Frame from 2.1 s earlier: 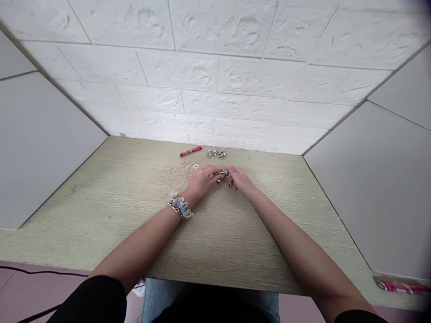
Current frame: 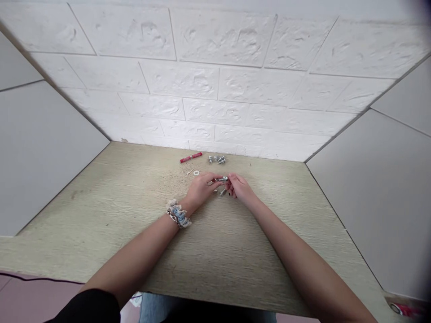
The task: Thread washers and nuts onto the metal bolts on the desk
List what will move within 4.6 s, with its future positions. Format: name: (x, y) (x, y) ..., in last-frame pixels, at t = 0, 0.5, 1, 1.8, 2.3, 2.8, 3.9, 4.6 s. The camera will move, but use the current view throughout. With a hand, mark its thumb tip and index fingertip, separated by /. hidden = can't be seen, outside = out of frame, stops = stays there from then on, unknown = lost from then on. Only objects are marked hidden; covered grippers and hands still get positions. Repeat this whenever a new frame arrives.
right hand: (228, 172)/(227, 185) (224, 179)/(227, 177) (226, 175)/(227, 186) (225, 173)/(227, 186) (226, 175)/(225, 179) (225, 174)/(227, 186) (226, 171)/(231, 192) (223, 183)/(224, 178)

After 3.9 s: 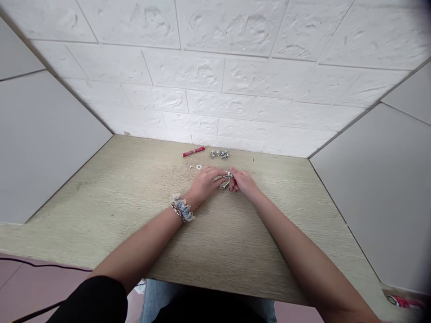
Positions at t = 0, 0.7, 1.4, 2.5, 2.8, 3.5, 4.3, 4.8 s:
silver hex nut: (226, 175) (223, 173) (224, 175) (224, 173) (221, 172) (219, 175) (208, 168) (208, 168)
flat metal washer: (230, 174) (230, 174) (230, 174) hidden hidden (221, 175) hidden hidden
right hand: (229, 165)/(233, 186) (226, 177)/(227, 173) (230, 165)/(231, 183) (225, 176)/(230, 174) (225, 177)/(229, 174) (223, 179)/(225, 175) (224, 175)/(228, 171) (224, 175)/(228, 172)

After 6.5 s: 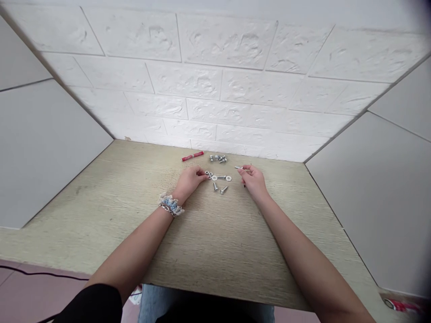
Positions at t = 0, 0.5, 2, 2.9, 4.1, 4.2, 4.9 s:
silver hex bolt: (213, 158) (213, 158) hidden (220, 168) (218, 173) stops
left hand: (209, 177)/(206, 178) (209, 176)/(206, 177) (204, 165)/(204, 174) (221, 173)/(220, 165) (222, 177)/(219, 172) stops
right hand: (238, 168)/(240, 170) (235, 177)/(235, 176) (208, 159)/(206, 159) (222, 162)/(221, 169) (220, 165)/(222, 181) (219, 167)/(221, 178) (219, 166)/(219, 178)

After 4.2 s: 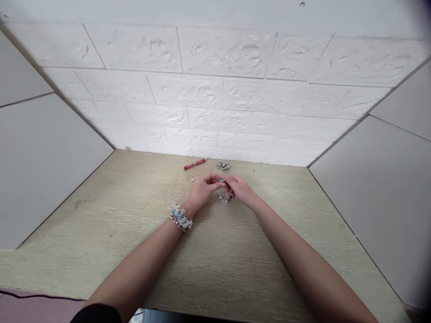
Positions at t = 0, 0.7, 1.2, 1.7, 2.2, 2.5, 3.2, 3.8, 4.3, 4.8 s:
left hand: (226, 185)/(222, 180) (227, 184)/(222, 180) (224, 183)/(221, 179) (225, 183)/(221, 180) (226, 182)/(221, 180) (226, 186)/(223, 183) (218, 175)/(216, 184) (222, 179)/(222, 177) (223, 181)/(222, 180) (216, 176)/(219, 179)
right hand: (223, 175)/(225, 186) (223, 175)/(224, 186) (225, 173)/(225, 180) (221, 178)/(223, 184) (225, 177)/(226, 176) (229, 169)/(227, 189) (220, 184)/(222, 181) (226, 174)/(226, 177) (223, 177)/(222, 186) (223, 180)/(220, 181)

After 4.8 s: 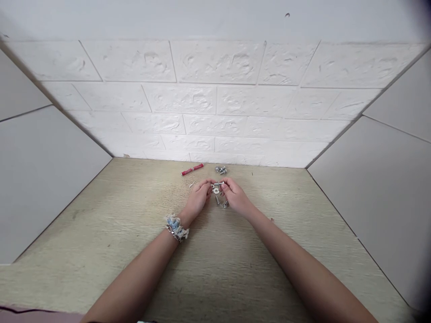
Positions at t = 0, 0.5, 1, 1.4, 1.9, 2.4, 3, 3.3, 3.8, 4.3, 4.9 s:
silver hex bolt: (218, 184) (220, 183) (232, 179) (235, 178) (235, 178) (233, 179) (233, 181) (233, 182) hidden hidden hidden
silver hex bolt: hidden hidden (219, 170) (219, 170) (219, 170) (219, 170) (219, 170) (219, 170) (219, 170) (218, 176) (218, 185)
silver hex nut: (213, 184) (212, 184) (210, 187) (208, 188) (206, 190) (206, 190) (206, 190) (206, 190) (206, 190) hidden hidden
left hand: (213, 182)/(217, 185) (214, 180)/(215, 189) (214, 198)/(212, 195) (212, 200)/(213, 195) (196, 179)/(202, 174) (204, 182)/(205, 181) (206, 185)/(207, 186) (206, 183)/(207, 185) (205, 182)/(206, 181) (200, 177)/(203, 179) (216, 183)/(220, 179)
right hand: (221, 185)/(219, 186) (224, 183)/(221, 185) (235, 180)/(231, 179) (238, 178)/(235, 178) (238, 178)/(235, 178) (236, 180)/(233, 179) (235, 181)/(232, 180) (237, 181)/(232, 179) (231, 173)/(227, 169) (218, 168)/(213, 171) (221, 191)/(216, 193)

